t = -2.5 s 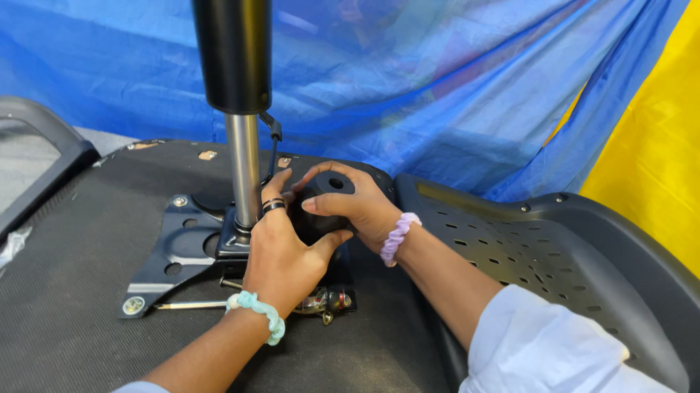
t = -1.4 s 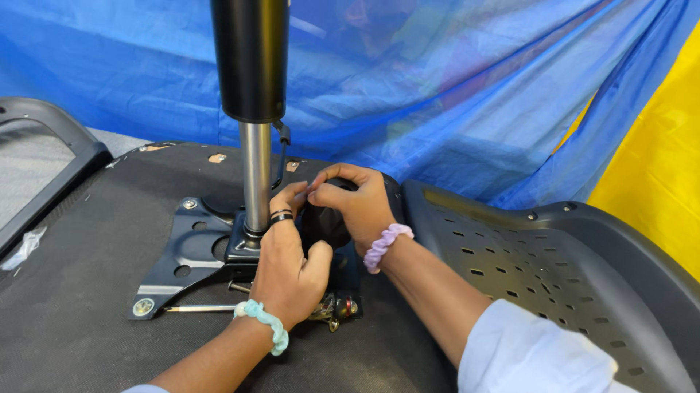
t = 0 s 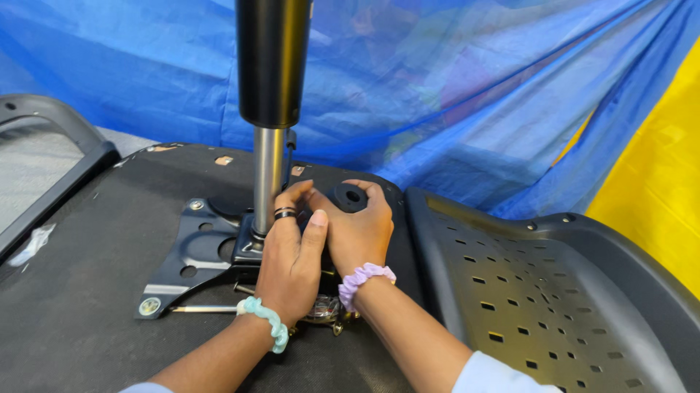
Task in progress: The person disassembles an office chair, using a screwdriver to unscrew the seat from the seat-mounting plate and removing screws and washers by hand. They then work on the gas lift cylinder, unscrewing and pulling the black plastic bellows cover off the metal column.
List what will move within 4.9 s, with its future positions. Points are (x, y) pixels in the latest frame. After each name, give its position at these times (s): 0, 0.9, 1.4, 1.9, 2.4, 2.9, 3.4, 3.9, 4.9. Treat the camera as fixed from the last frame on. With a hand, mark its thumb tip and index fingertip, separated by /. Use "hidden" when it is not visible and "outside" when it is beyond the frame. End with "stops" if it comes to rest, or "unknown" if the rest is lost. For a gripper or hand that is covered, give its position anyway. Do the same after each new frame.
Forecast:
right hand: (314, 194)/(346, 192) (312, 209)/(331, 188) (326, 215)/(324, 185) (327, 209)/(327, 188) (313, 191)/(333, 184) (331, 220)/(328, 194) (315, 199)/(344, 197) (327, 221)/(326, 196) (339, 234)/(320, 204)

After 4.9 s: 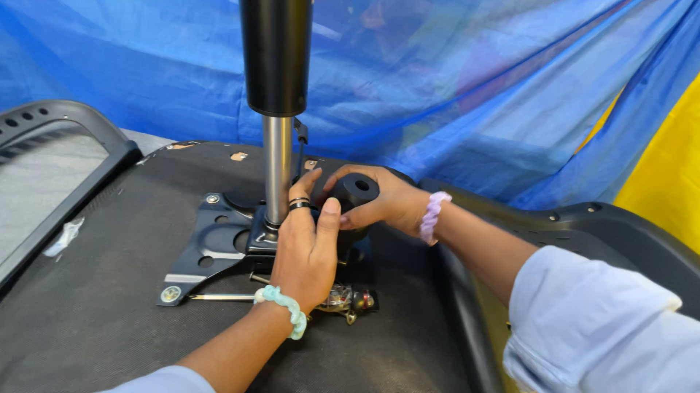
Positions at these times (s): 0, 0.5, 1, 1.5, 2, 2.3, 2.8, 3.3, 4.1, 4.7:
right hand: (344, 224)/(326, 195) (323, 188)/(345, 180) (332, 209)/(324, 164) (321, 213)/(332, 186) (313, 190)/(350, 189) (333, 229)/(331, 184) (317, 202)/(341, 172) (315, 187)/(349, 176) (322, 198)/(334, 176) (327, 214)/(332, 175)

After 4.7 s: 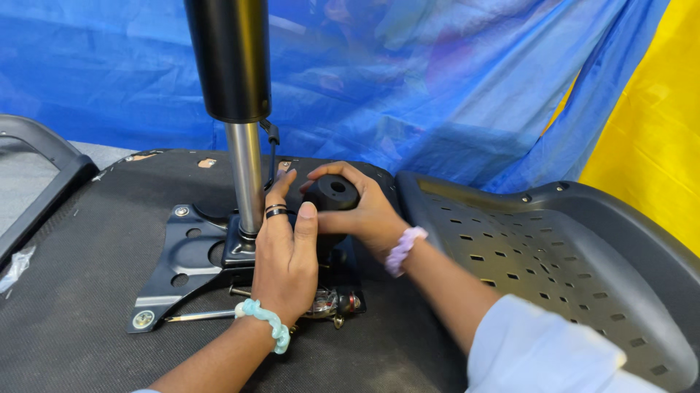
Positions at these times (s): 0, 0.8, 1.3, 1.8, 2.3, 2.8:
right hand: (308, 221)/(311, 179) (297, 197)/(332, 182) (321, 232)/(307, 190) (304, 204)/(320, 181) (296, 189)/(325, 178) (307, 203)/(320, 173)

